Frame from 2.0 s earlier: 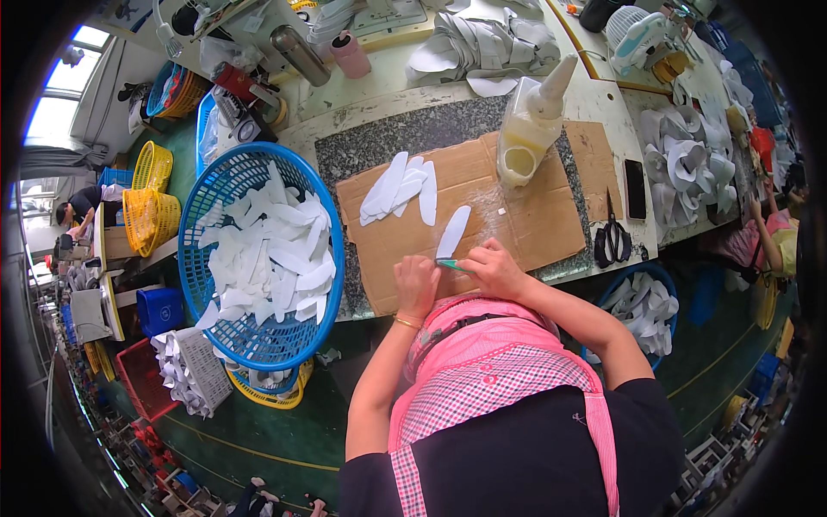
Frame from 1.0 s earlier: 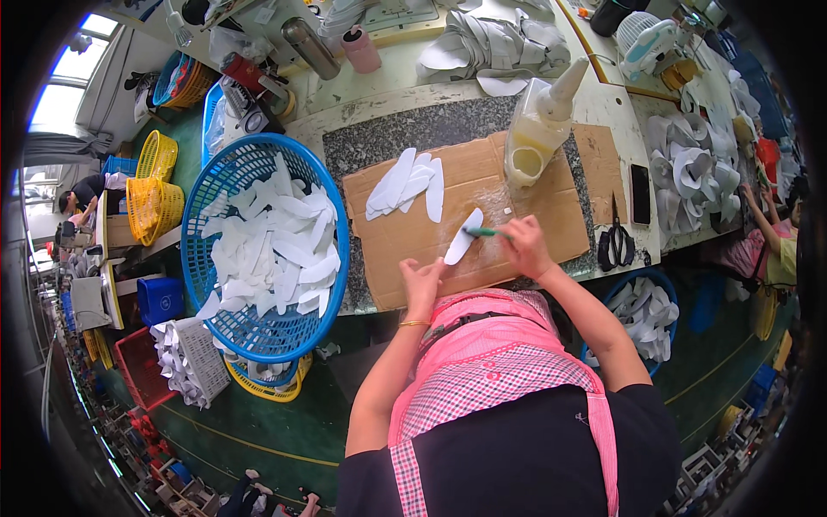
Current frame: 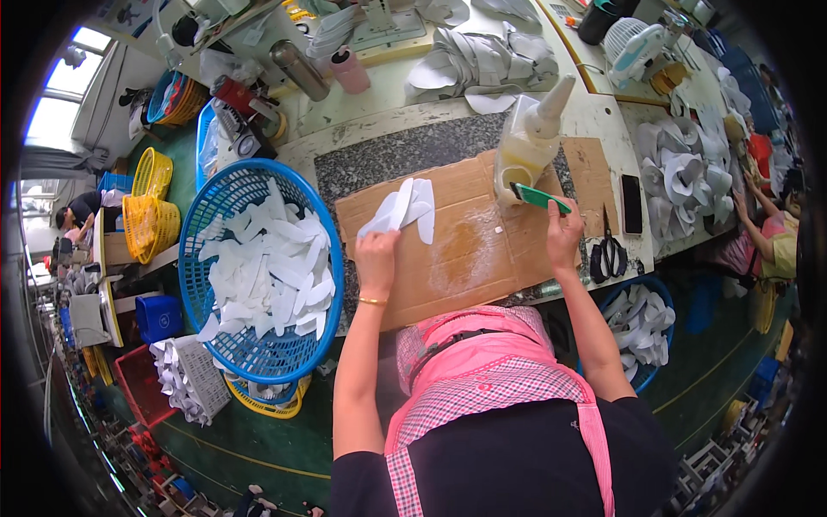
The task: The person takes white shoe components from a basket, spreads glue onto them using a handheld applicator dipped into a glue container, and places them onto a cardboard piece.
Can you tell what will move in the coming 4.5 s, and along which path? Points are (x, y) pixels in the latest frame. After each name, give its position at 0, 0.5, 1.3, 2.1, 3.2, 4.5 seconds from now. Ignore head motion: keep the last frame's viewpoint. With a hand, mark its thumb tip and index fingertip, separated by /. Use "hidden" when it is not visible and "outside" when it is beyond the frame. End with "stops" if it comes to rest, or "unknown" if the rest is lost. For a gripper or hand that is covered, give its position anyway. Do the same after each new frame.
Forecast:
green glue brush: (540, 198) (467, 235) (483, 249) (456, 270) (539, 198) (491, 231)
white oblong shoe piece: (398, 209) (450, 256) (451, 252) (452, 250) hidden hidden
white oblong shoe piece: hidden (395, 218) (395, 218) (395, 218) (398, 221) (457, 252)
left hand: (395, 241)/(394, 232) (444, 292)/(443, 287) (428, 273)/(409, 274) (426, 274)/(410, 275) (392, 247)/(386, 238) (437, 276)/(413, 274)
right hand: (549, 201)/(550, 199) (480, 246)/(475, 242) (492, 250)/(493, 248) (469, 276)/(465, 271) (548, 199)/(547, 198) (496, 234)/(498, 232)

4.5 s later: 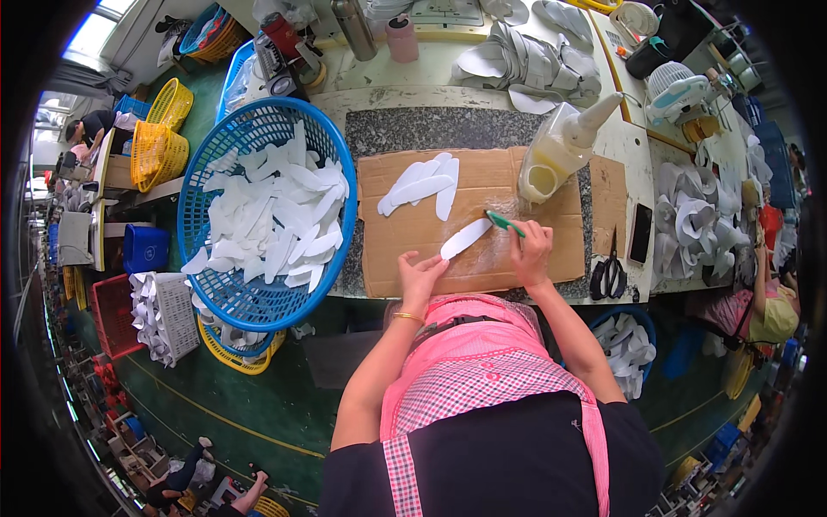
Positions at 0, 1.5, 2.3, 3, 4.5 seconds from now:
green glue brush: (505, 224) (551, 188) (576, 193) (559, 203) (509, 215)
white oblong shoe piece: (420, 189) (420, 189) (420, 189) (420, 189) (468, 238)
left hand: (441, 257)/(417, 251) (420, 239)/(403, 245) (306, 265)/(294, 261) (427, 232)/(423, 223) (450, 272)/(449, 273)
right hand: (510, 228)/(512, 226) (561, 187)/(562, 183) (588, 198)/(585, 198) (567, 205)/(565, 204) (515, 221)/(516, 221)

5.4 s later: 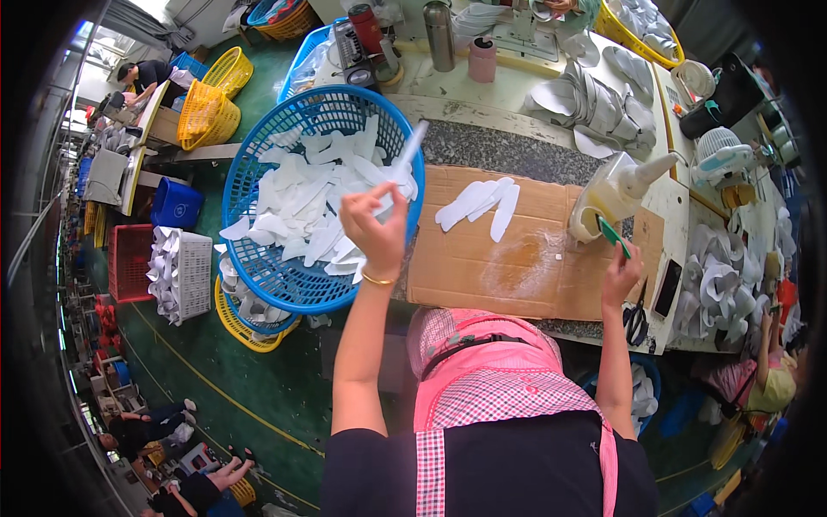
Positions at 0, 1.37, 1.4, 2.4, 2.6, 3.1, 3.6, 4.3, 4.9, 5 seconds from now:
green glue brush: (612, 237) (521, 264) (533, 256) (558, 247) (601, 238) (604, 237) (603, 246) (597, 246) (522, 268) (545, 255)
white oblong shoe piece: hidden (502, 258) (503, 258) (513, 258) (497, 224) hidden hidden hidden hidden hidden
white oblong shoe piece: hidden (474, 203) (474, 203) (474, 203) (474, 203) (474, 203) (474, 198) (460, 218) (503, 261) (502, 261)
left hand: (399, 189)/(381, 192) (473, 269)/(453, 262) (474, 270)/(452, 261) (484, 282)/(488, 278) (466, 232)/(457, 236) (458, 228)/(456, 213) (480, 235)/(481, 219) (472, 253)/(469, 234) (473, 269)/(455, 256) (470, 271)/(453, 259)
right hand: (615, 242)/(614, 241) (533, 275)/(533, 270) (543, 264)/(544, 260) (562, 255)/(563, 253) (602, 245)/(602, 242) (613, 242)/(613, 241) (612, 250)/(612, 249) (608, 251)/(606, 251) (528, 271)/(529, 269) (543, 266)/(545, 262)

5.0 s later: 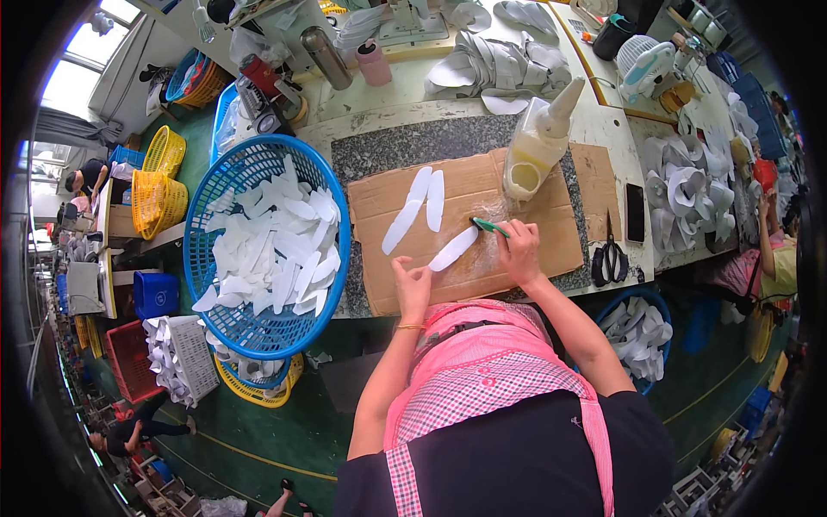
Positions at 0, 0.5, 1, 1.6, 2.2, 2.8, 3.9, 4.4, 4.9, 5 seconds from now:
green glue brush: (490, 227) (460, 255) (537, 180) (459, 244) (495, 218) (544, 189) (469, 227) (458, 251) (532, 223) (525, 226)
white oblong shoe piece: (454, 248) (448, 250) (447, 228) (452, 250) (452, 242) (329, 253) hidden hidden hidden hidden
white oblong shoe piece: (401, 227) (401, 227) (401, 227) (401, 227) (401, 227) (401, 227) (446, 244) (446, 242) (448, 238) (454, 241)
left hand: (427, 268)/(407, 262) (413, 274)/(403, 266) (432, 248)/(418, 243) (439, 279)/(437, 272) (435, 265)/(430, 264) (346, 258)/(324, 261) (431, 268)/(426, 253) (408, 268)/(407, 265) (433, 263)/(422, 254) (449, 280)/(453, 273)
right hand: (492, 238)/(492, 234) (471, 257)/(472, 254) (546, 180)/(543, 179) (480, 254)/(470, 247) (502, 224)/(503, 219) (553, 189)/(552, 188) (479, 237)/(476, 229) (468, 251)/(467, 247) (534, 231)/(532, 225) (534, 229)/(533, 227)

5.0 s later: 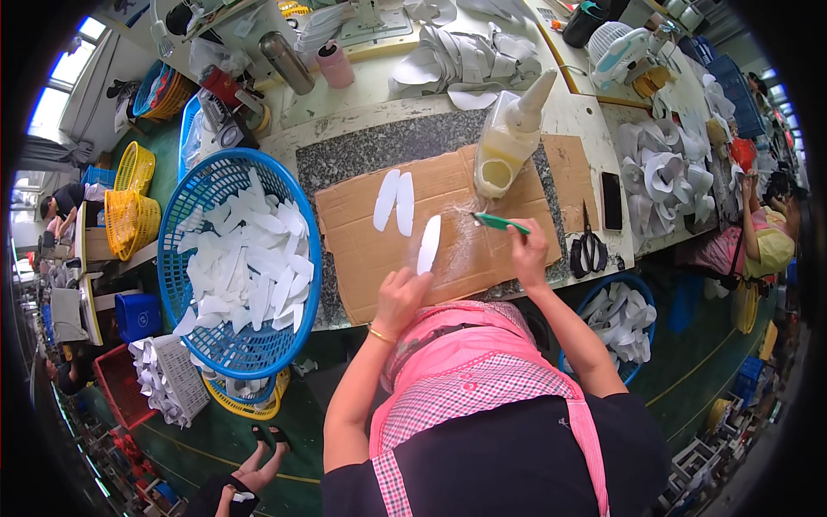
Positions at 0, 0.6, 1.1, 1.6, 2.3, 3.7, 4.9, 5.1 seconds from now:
green glue brush: (500, 224) (438, 270) (521, 181) (511, 185) (453, 242) (459, 255) (489, 193) (415, 210)
white oblong shoe piece: (385, 200) (385, 200) (385, 200) (385, 198) (436, 246) (445, 247) hidden hidden
left hand: (426, 284)/(429, 277) (420, 282)/(413, 279) (277, 244)/(252, 265) (391, 231)/(381, 220) (422, 267)/(397, 252) (426, 282)/(426, 282) (307, 294)/(266, 289) (371, 270)/(353, 260)
right hand: (509, 226)/(508, 224) (456, 271)/(453, 267) (528, 185)/(527, 183) (522, 186)/(523, 185) (465, 239)/(465, 236) (467, 255)/(467, 253) (500, 193)/(501, 192) (423, 210)/(425, 207)

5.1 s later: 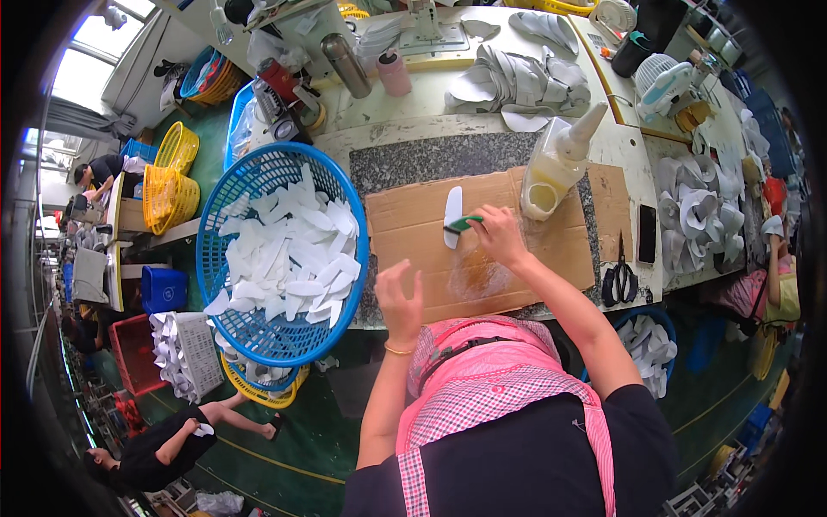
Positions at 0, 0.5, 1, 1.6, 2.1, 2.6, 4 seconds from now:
green glue brush: (463, 224) (467, 201) (465, 195) (552, 244) (493, 256) (486, 258) (528, 231)
white oblong shoe piece: (452, 216) (454, 216) (454, 215) (455, 230) (480, 255) (483, 253) (376, 225)
left hand: (415, 276)/(400, 264) (442, 257)/(435, 248) (458, 254)/(458, 255) (430, 246)/(407, 239) (450, 276)/(428, 272) (443, 266)/(438, 256) (347, 253)/(320, 258)
right hand: (471, 224)/(472, 222) (478, 205)/(478, 204) (473, 200)/(476, 199) (555, 255)/(553, 249) (504, 266)/(504, 260) (493, 276)/(492, 274) (537, 233)/(536, 233)

